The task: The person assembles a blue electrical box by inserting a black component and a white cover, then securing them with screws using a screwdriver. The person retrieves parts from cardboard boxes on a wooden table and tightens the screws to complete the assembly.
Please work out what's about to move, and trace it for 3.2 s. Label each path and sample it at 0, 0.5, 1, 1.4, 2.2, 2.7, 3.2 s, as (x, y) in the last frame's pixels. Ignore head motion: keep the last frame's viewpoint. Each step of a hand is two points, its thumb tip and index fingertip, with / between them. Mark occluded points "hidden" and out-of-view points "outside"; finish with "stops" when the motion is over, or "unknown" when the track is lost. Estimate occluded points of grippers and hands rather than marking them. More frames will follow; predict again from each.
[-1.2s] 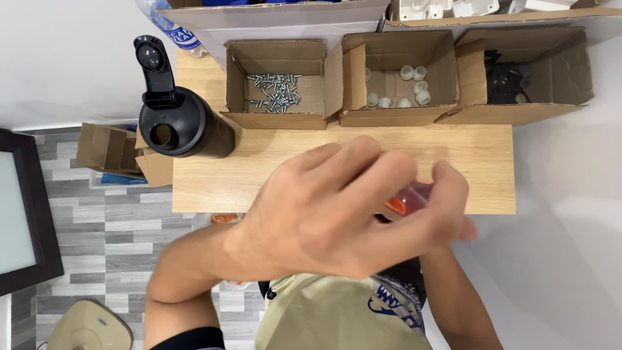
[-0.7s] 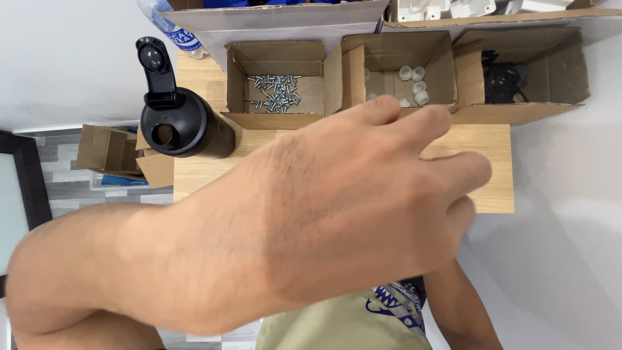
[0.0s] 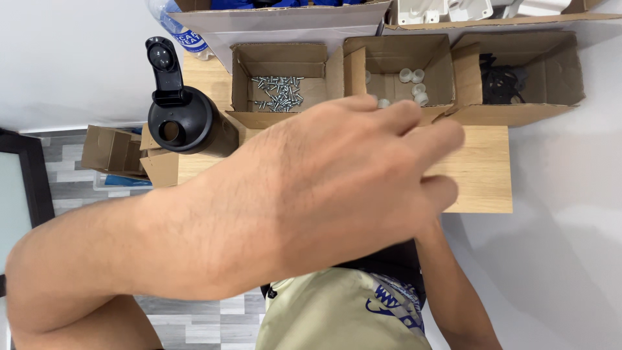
orange-handled screwdriver: hidden (423, 127) hidden hidden hidden hidden (399, 158)
left hand: (383, 169)/(375, 202) (421, 183)/(421, 134) (390, 190)/(407, 197) (379, 186)/(439, 171) (388, 199)/(368, 225) (420, 226)/(372, 233) (209, 280)/(207, 291)
right hand: (362, 176)/(369, 155) (362, 174)/(369, 153) (362, 172)/(370, 152) (362, 172)/(369, 152) (364, 171)/(372, 153) (351, 191)/(362, 166) (355, 197)/(364, 172)

